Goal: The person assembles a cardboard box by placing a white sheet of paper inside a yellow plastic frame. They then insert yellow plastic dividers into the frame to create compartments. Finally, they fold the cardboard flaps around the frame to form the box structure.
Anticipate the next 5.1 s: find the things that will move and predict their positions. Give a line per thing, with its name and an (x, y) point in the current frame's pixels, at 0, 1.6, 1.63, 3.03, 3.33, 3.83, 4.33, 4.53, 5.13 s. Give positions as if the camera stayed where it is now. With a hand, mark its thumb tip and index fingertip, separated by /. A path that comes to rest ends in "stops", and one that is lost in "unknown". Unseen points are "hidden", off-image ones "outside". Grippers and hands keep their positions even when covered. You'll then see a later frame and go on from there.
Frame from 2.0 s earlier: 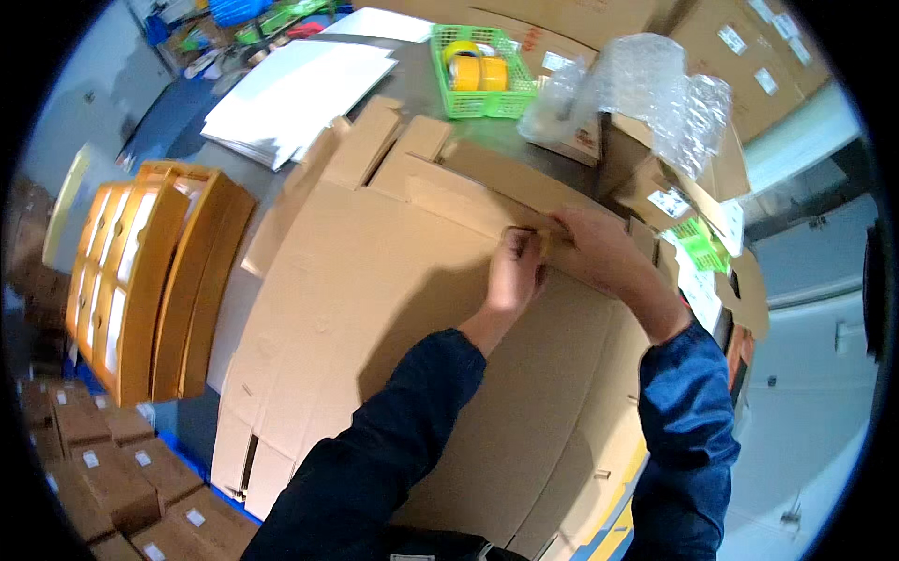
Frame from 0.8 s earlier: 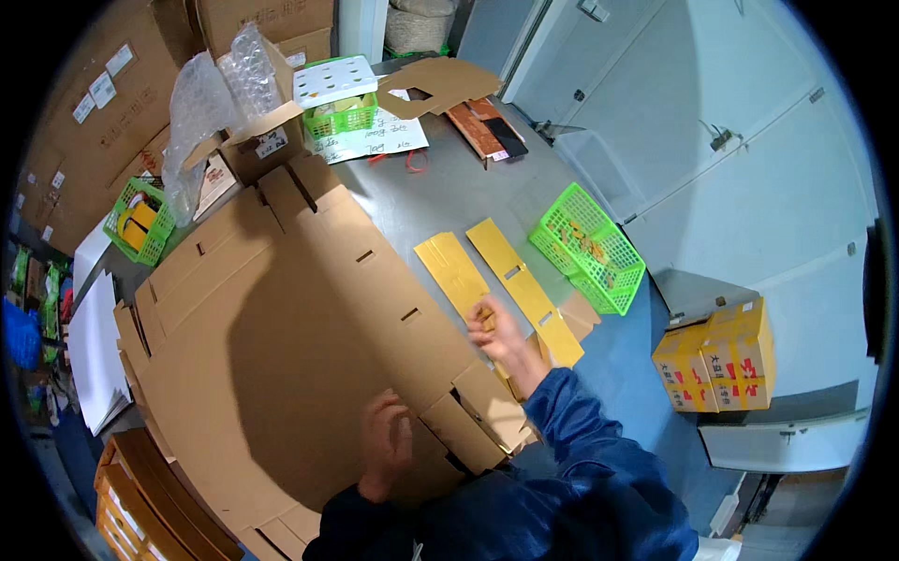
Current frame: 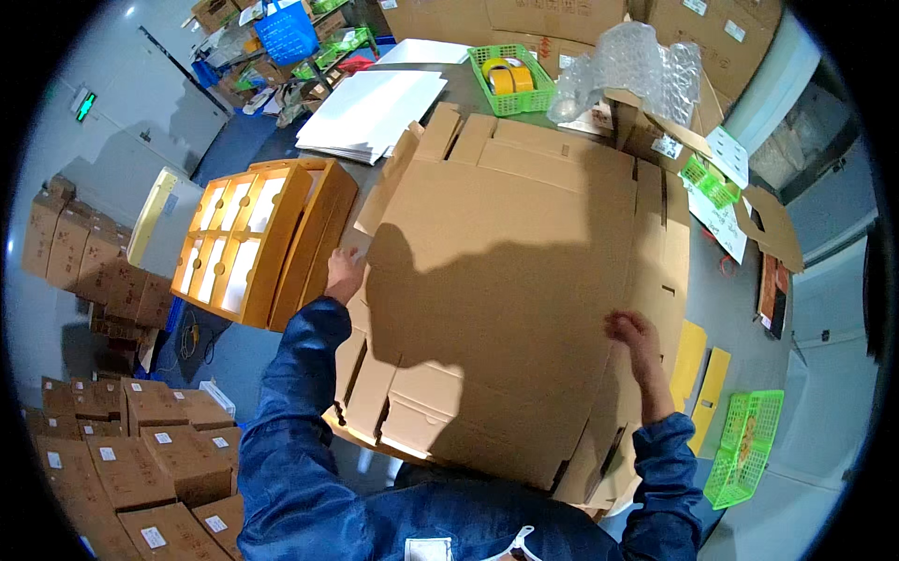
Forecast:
yellow and brown cardboard box blank: (506, 295) (527, 292) (532, 297) (534, 290) (538, 285) (531, 287) (536, 303) (541, 306) (519, 284)
left hand: (366, 256)/(359, 249) (400, 211)/(414, 214) (402, 214)/(416, 218) (376, 266)/(394, 271) (376, 262)/(394, 268) (356, 303)/(379, 309) (351, 333)/(373, 342) (370, 366)/(391, 371) (406, 414)/(422, 407)
right hand: (623, 322)/(615, 318) (423, 209)/(429, 207) (430, 210)/(432, 207) (379, 275)/(389, 262) (387, 265)/(393, 259) (373, 323)/(379, 312) (413, 314)/(418, 321) (439, 328)/(444, 333) (515, 370)/(520, 372)

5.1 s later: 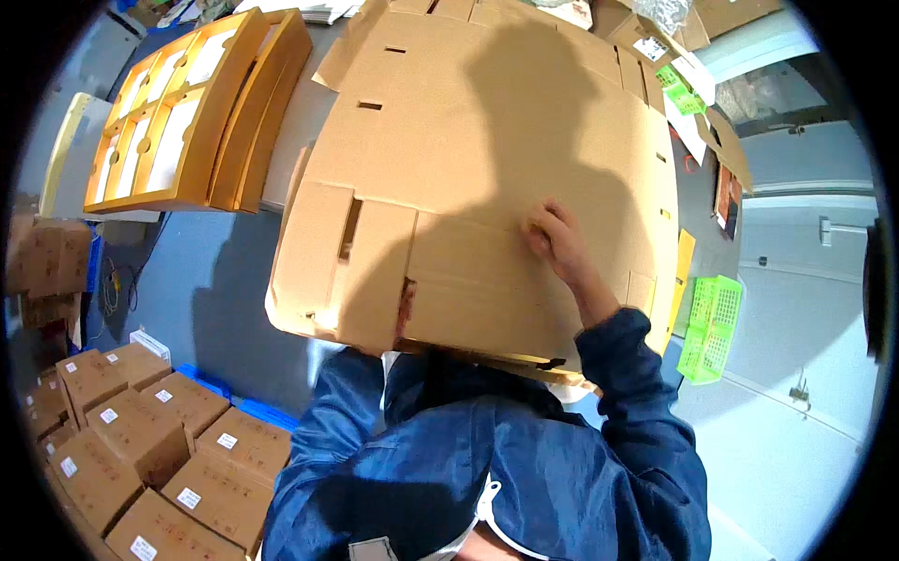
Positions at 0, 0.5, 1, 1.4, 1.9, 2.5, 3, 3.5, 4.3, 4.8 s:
yellow and brown cardboard box blank: (485, 154) (516, 165) (514, 166) (500, 170) (489, 161) (506, 159) (509, 159) (524, 165) (501, 159) (516, 150)
left hand: (391, 288)/(405, 280) (479, 307)/(505, 303) (463, 310)/(488, 301) (467, 313)/(492, 303) (480, 312)/(504, 307) (478, 317)/(501, 316) (466, 312)/(491, 305) (445, 317)/(451, 314) (313, 173)/(284, 170) (342, 151)/(330, 141)
right hand: (531, 216)/(537, 219) (522, 312)/(522, 287) (502, 318)/(503, 292) (488, 312)/(494, 300) (501, 309)/(508, 300) (499, 312)/(502, 303) (495, 304)/(495, 304) (707, 319)/(703, 316) (628, 218)/(638, 216) (650, 232)/(661, 227)

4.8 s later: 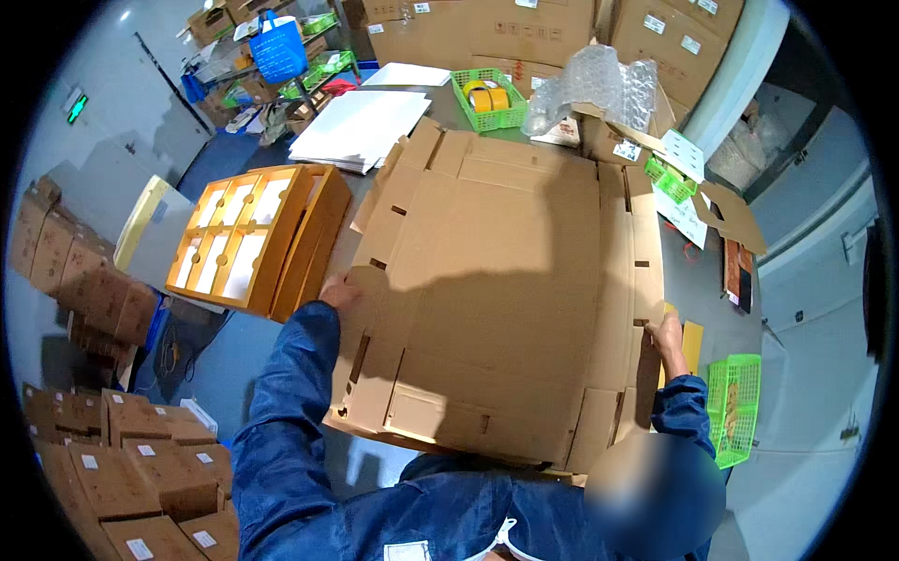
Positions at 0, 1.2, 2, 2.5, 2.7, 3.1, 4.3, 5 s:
yellow and brown cardboard box blank: (503, 280) (501, 304) (496, 315) (495, 307) (496, 300) (495, 301) (493, 323) (481, 293)
left hand: (365, 291)/(357, 282) (416, 282)/(393, 259) (363, 343)/(401, 342) (410, 373)/(410, 367) (428, 377)/(429, 369) (433, 379)/(435, 368) (472, 438)/(481, 436) (419, 403)/(428, 368)
right hand: (645, 326)/(657, 318) (575, 301)/(589, 294) (588, 423)/(568, 401) (552, 385)/(557, 382) (517, 387)/(525, 380) (502, 405)/(493, 391) (500, 440)/(501, 431) (558, 400)/(562, 367)

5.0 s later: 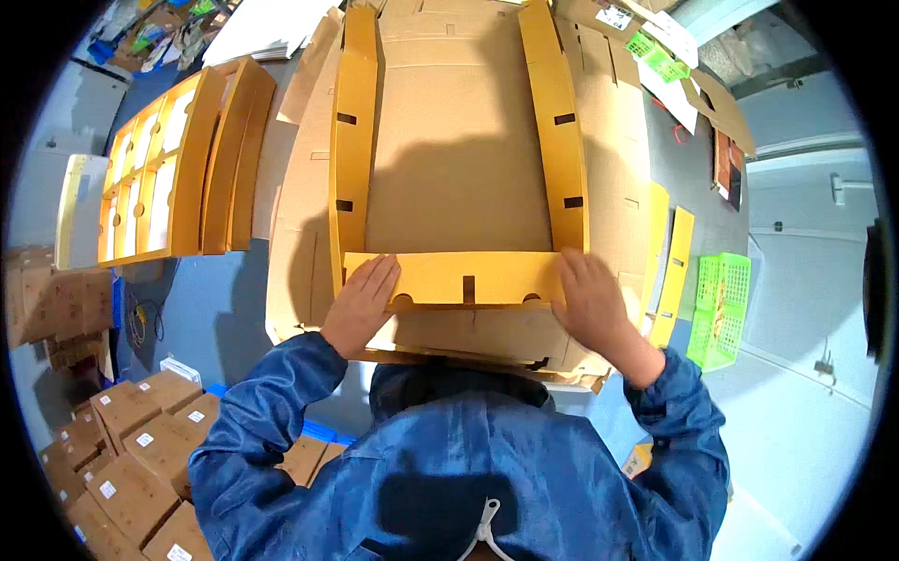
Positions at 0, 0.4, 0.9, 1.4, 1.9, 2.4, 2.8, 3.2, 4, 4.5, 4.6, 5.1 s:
yellow and brown cardboard box blank: (457, 168) (461, 172) (455, 166) (481, 157) (496, 195) (509, 199) (516, 184) (517, 179) (521, 182) (527, 181) (522, 180) (522, 188)
left hand: (391, 309)/(398, 267) (390, 311)/(387, 293) (366, 300)/(368, 297) (389, 310)/(396, 285) (353, 216)/(390, 194) (388, 273)/(391, 267) (439, 283)/(433, 271) (436, 278)/(437, 269) (474, 299)/(469, 292) (473, 299)/(470, 289) (471, 293)/(469, 278) (490, 290)/(505, 279)
right hand: (557, 300)/(562, 260) (546, 293)/(543, 286) (543, 286)/(543, 290) (507, 269)/(483, 219) (574, 318)/(571, 314) (551, 366)/(554, 364) (535, 285)/(539, 278) (518, 294)/(527, 294) (518, 299)/(517, 285) (523, 293)/(521, 285) (524, 298)/(520, 288) (496, 379)/(485, 357)

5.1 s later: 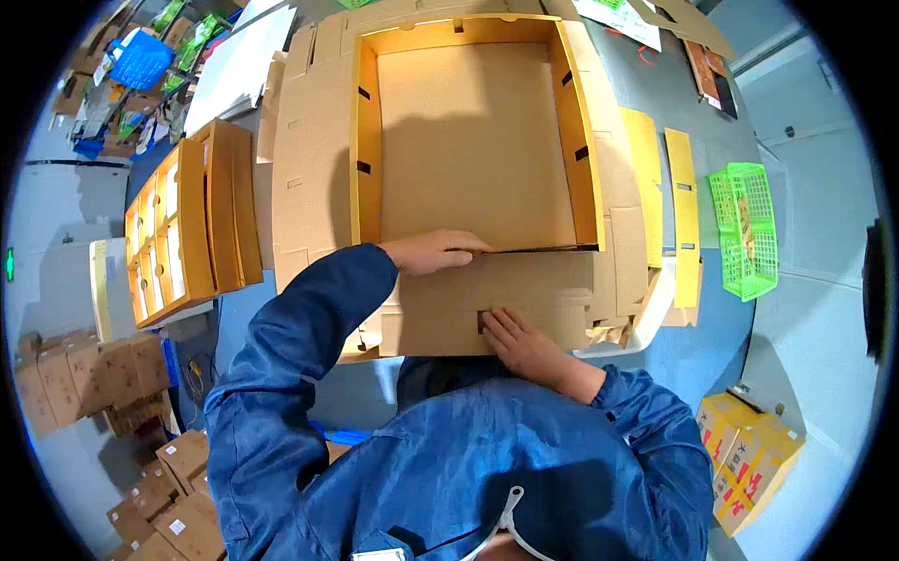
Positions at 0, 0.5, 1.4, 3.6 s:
yellow and brown cardboard box blank: (473, 154) (455, 161) (449, 158) (515, 156)
left hand: (471, 261)/(487, 247) (393, 254)/(397, 236) (395, 288)/(402, 282) (271, 98)/(277, 98)
right hand: (504, 349)/(487, 330) (504, 238)/(506, 233) (569, 241)/(570, 239) (456, 239)/(467, 198)

